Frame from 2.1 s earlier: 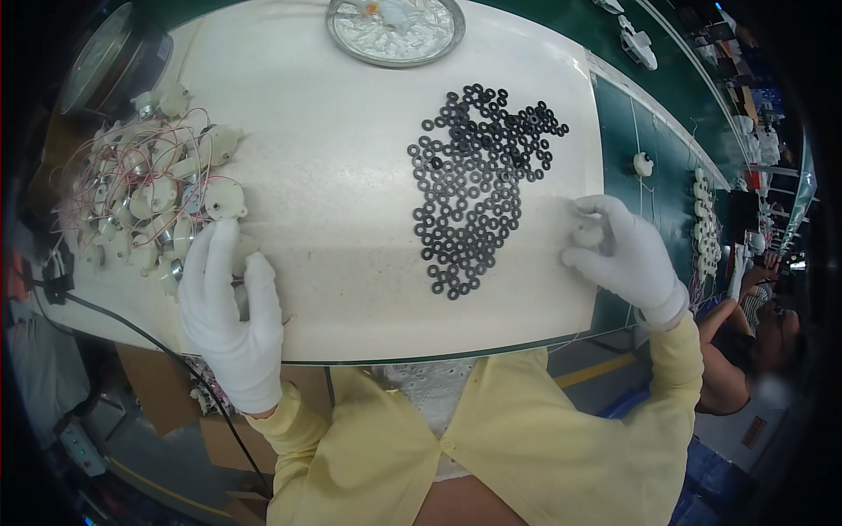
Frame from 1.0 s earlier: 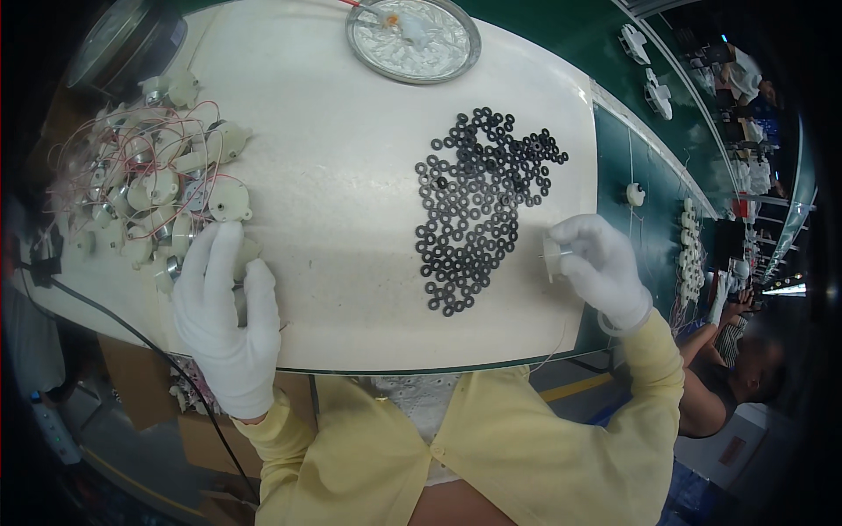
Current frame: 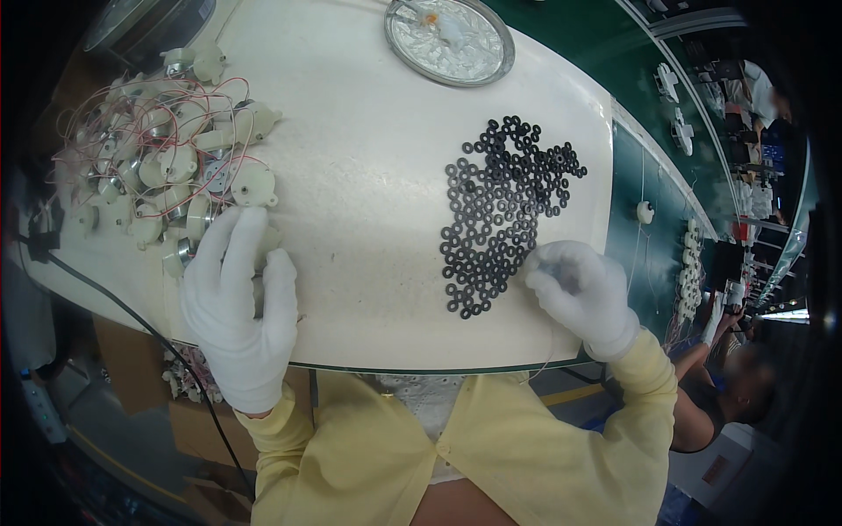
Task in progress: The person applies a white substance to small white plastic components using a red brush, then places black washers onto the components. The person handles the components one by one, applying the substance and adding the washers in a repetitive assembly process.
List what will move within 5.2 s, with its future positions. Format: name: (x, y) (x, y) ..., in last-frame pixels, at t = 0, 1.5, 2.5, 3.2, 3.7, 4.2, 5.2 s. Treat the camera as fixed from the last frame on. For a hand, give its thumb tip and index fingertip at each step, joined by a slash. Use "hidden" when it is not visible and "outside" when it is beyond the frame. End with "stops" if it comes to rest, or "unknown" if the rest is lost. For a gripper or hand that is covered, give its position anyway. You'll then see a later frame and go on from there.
white geared motor with wires: (542, 270) (587, 249) hidden hidden hidden hidden (624, 190)
white geared motor with wires: (254, 122) (254, 122) (254, 122) (309, 110) (462, 127) (744, 269) (553, 284)
left hand: (266, 260)/(256, 209) (262, 262)/(249, 212) (278, 256)/(260, 215) (283, 256)/(267, 217) (327, 227)/(276, 154) (300, 267)/(297, 233) (286, 269)/(292, 228)
right hand: (531, 277)/(543, 258) (599, 258)/(610, 222) (423, 157)/(373, 126) (356, 134)/(298, 133) (370, 149)/(296, 126) (758, 192)/(705, 140) (550, 306)/(556, 253)

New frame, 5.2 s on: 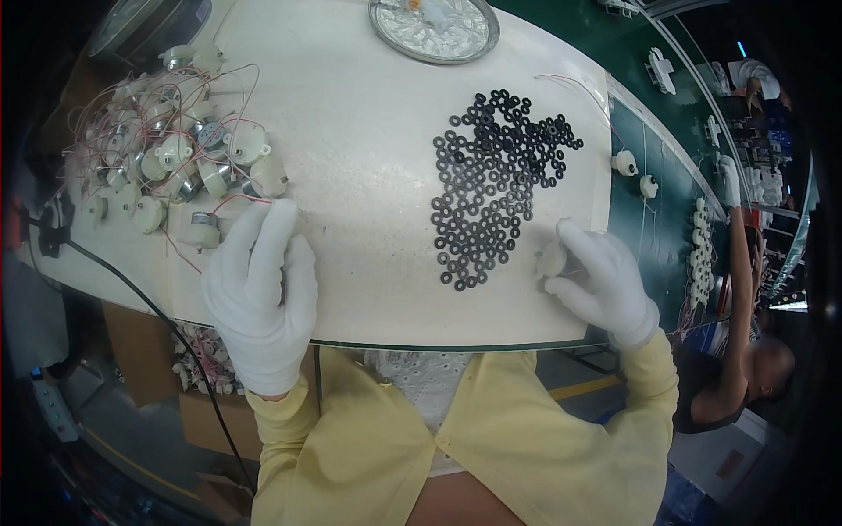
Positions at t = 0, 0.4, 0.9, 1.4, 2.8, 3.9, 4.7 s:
white geared motor with wires: (554, 259) (576, 231) (580, 236) (539, 264) (529, 250) (591, 240) (636, 192)
right hand: (553, 283)/(554, 224) (584, 231)/(580, 205) (571, 254)/(573, 212) (539, 283)/(531, 250) (550, 270)/(533, 242) (613, 237)/(617, 225) (701, 241)/(707, 219)

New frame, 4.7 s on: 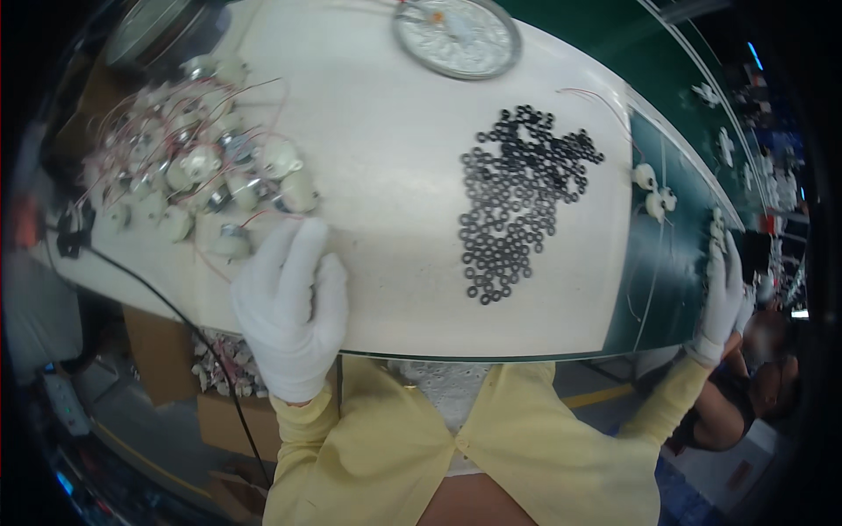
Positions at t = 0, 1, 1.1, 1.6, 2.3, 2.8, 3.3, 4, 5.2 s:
white geared motor with wires: hidden (329, 271) (332, 284) (313, 290) (590, 298) (584, 276) (579, 280) (552, 268) (592, 290)
left hand: (323, 260)/(321, 221) (252, 274)/(222, 248) (268, 246)/(246, 211) (277, 245)/(257, 208) (268, 245)/(254, 211) (262, 248)/(249, 212) stops
right hand: (716, 253)/(722, 231) (348, 274)/(326, 257) (344, 273)/(327, 257) (333, 310)/(305, 281) (598, 312)/(578, 289) (581, 279)/(586, 247) (574, 294)/(574, 255) (559, 284)/(550, 261) (607, 272)/(608, 261)

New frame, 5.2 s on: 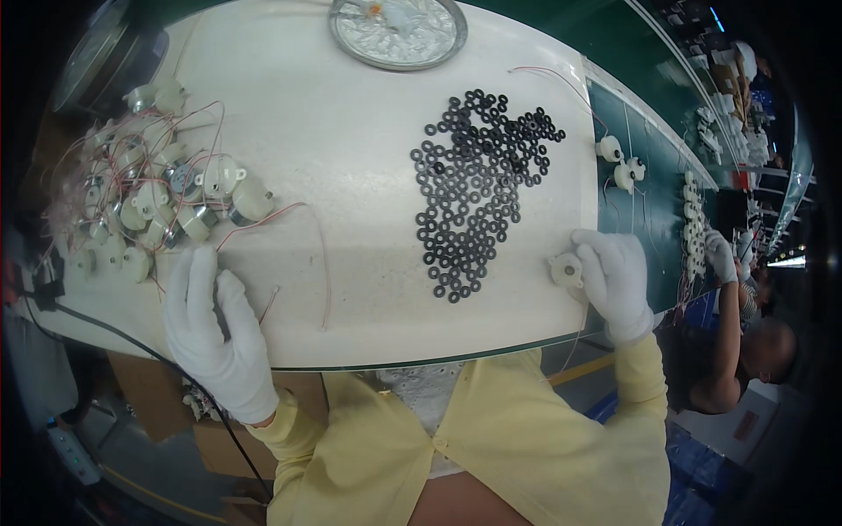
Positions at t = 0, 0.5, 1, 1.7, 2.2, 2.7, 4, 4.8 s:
white geared motor with wires: (567, 270) (566, 254) (591, 230) (635, 190) stops
white geared motor with wires: (250, 201) (250, 201) (250, 201) (250, 201) (250, 201) (255, 203) (612, 237) (618, 235)
white geared motor with wires: hidden hidden hidden (221, 296) hidden hidden (252, 290) (252, 290)
left hand: (219, 279)/(202, 248) (214, 280)/(195, 250) (215, 280)/(193, 250) (236, 290)/(206, 256) (236, 280)/(221, 262) (251, 265)/(214, 231) (233, 214)/(179, 161) (154, 212)/(109, 184)
right hand: (580, 250)/(580, 239) (570, 259)/(580, 226) (577, 246)/(600, 209) (691, 221)/(695, 198) (353, 208)/(336, 155) (274, 221)/(263, 192) (622, 256)/(610, 249) (601, 243)/(621, 206)

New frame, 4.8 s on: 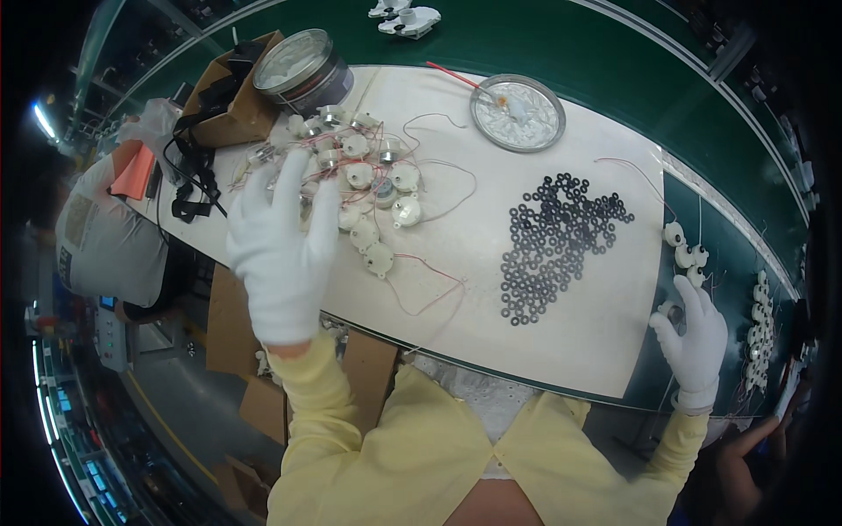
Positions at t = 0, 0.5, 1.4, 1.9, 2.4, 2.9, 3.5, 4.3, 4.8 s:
white geared motor with wires: (671, 314) (620, 323) (568, 316) (552, 308) (607, 301) (620, 305) (651, 318) (673, 277) (673, 277)
white geared motor with wires: (378, 259) (408, 269) (360, 305) (362, 305) (361, 301) (360, 297) (357, 296) (501, 348) (589, 333)
left hand: (333, 190)/(308, 160) (436, 283)/(441, 261) (384, 304)/(389, 287) (387, 311)/(392, 287) (387, 307)/(389, 288) (380, 300)/(383, 285) (375, 294)/(375, 282) (491, 451)/(493, 411) (408, 230)/(412, 203)
right hand: (656, 321)/(680, 289) (611, 335)/(624, 309) (576, 330)/(577, 300) (577, 328)/(556, 308) (630, 321)/(610, 308) (641, 324)/(626, 308) (668, 370)/(667, 349) (574, 377)/(548, 346) (582, 341)/(588, 330)

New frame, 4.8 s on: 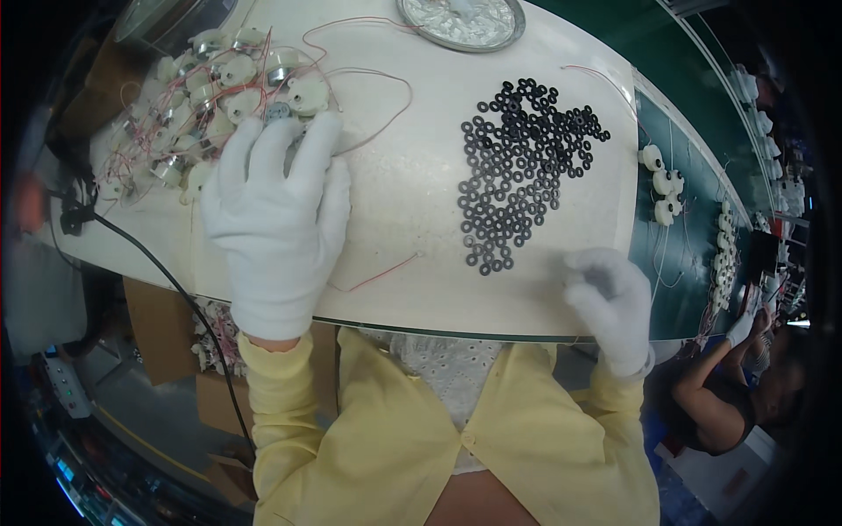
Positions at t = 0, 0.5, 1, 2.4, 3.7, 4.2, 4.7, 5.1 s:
white geared motor with wires: (583, 280) (532, 276) (529, 272) (623, 245) (665, 219) stops
white geared motor with wires: (305, 142) (340, 185) (337, 255) (348, 268) hidden (595, 352) (600, 285) (539, 278)
white geared motor with wires: (309, 93) (309, 93) (309, 93) (309, 93) (309, 93) (306, 86) (338, 158) (368, 224)
left hand: (325, 168)/(326, 129) (336, 206)/(362, 177) (370, 262)/(369, 233) (357, 269)/(353, 229) (524, 385)/(526, 334) (326, 84)/(307, 83) (336, 131)/(327, 113) (369, 227)/(359, 189)
right hand: (567, 285)/(568, 269) (531, 292)/(536, 245) (525, 282)/(542, 253) (621, 260)/(641, 228) (539, 336)/(395, 345) (592, 326)/(556, 309) (563, 305)/(592, 264) (529, 299)/(534, 261)

